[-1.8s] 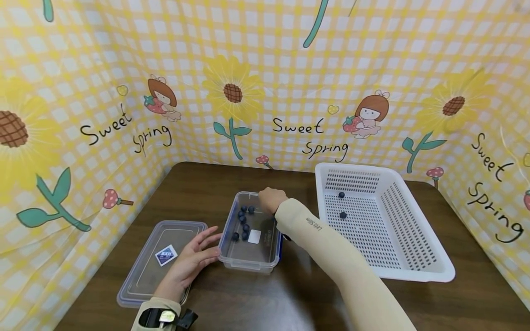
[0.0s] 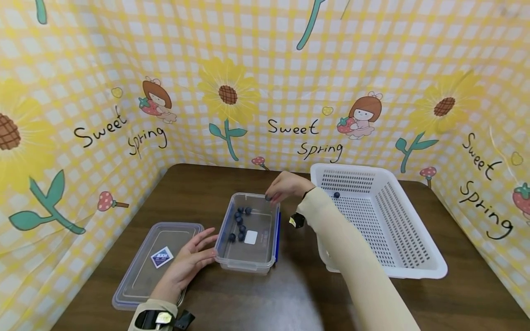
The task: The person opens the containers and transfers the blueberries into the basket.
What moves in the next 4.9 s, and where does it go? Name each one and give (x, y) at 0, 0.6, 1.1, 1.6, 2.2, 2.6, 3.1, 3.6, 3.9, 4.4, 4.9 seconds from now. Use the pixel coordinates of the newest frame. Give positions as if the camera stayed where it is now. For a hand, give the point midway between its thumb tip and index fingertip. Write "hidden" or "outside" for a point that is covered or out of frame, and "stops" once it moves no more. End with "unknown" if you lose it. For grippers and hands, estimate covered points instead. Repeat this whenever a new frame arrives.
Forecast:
blueberry: (268, 198) (298, 179) (327, 179) (343, 198) (340, 208) stops
right hand: (259, 195) (290, 176) (318, 176) (333, 194) (335, 195) (311, 177) (257, 199) (240, 217) (238, 219) (234, 226) (235, 227)

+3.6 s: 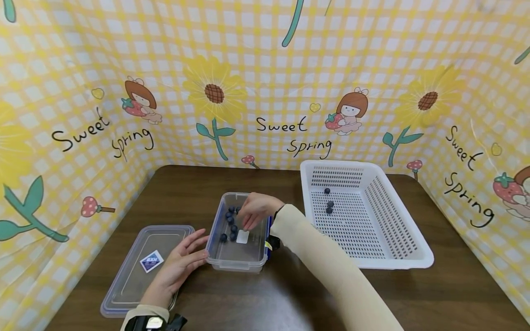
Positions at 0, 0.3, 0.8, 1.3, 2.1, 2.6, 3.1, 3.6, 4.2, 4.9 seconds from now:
blueberry: (234, 229) (234, 229) (234, 230) (233, 229) (232, 222) (239, 199) (266, 180) (302, 177) (322, 195) (319, 209)
right hand: (231, 217) (229, 219) (224, 226) (225, 227) (224, 217) (232, 199) (258, 178) (293, 174) (312, 192) (311, 192)

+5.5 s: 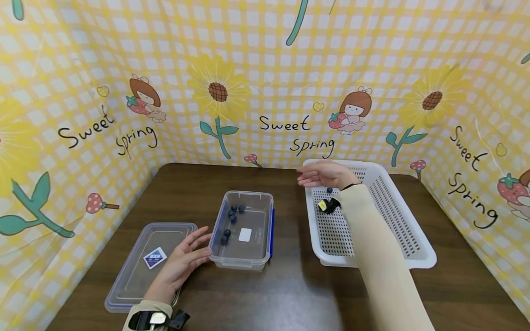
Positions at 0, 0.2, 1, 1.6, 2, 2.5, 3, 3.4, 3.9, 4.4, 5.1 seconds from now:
blueberry: (227, 233) (227, 233) (227, 233) (227, 233) (227, 234) (228, 234) (231, 221) (245, 203) (274, 185) (303, 178) (330, 187)
right hand: (290, 171) (270, 176) (234, 209) (223, 227) (219, 231) (220, 232) (223, 219) (236, 201) (265, 183) (294, 176) (321, 183)

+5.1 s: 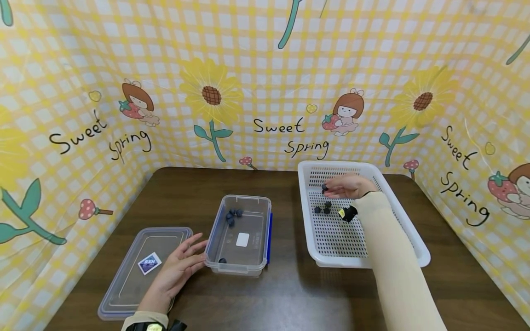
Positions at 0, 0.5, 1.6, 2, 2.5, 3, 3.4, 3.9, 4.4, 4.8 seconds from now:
blueberry: (325, 188) (320, 205) stops
right hand: (316, 185) (315, 189) (238, 196) (220, 222) (211, 248) (211, 255) (210, 257) stops

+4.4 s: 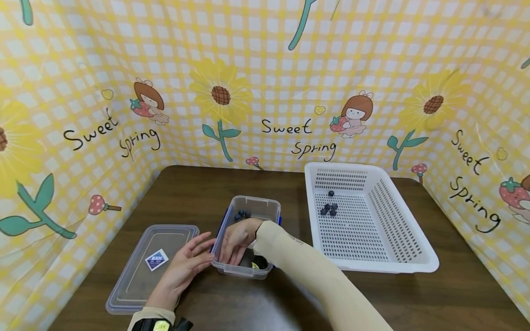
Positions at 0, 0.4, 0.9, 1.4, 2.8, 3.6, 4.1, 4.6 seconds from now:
blueberry: hidden hidden (233, 239) (255, 204) (331, 189) (323, 243) hidden hidden
right hand: (216, 260) (216, 258) (226, 234) (247, 200) (322, 187) (324, 196) (305, 176) (274, 176)

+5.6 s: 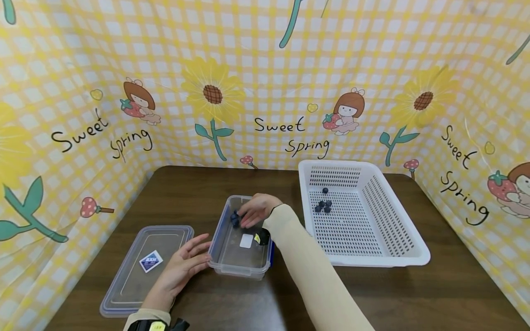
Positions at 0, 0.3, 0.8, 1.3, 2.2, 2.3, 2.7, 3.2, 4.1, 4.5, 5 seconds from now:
blueberry: (235, 223) (235, 223) (233, 226) (231, 227) (235, 214) (237, 210) (259, 187) (294, 171) (326, 191) (323, 202) (323, 202)
right hand: (231, 214) (228, 220) (224, 223) (223, 224) (229, 211) (232, 206) (253, 184) (287, 169) (320, 190) (324, 197) (314, 186)

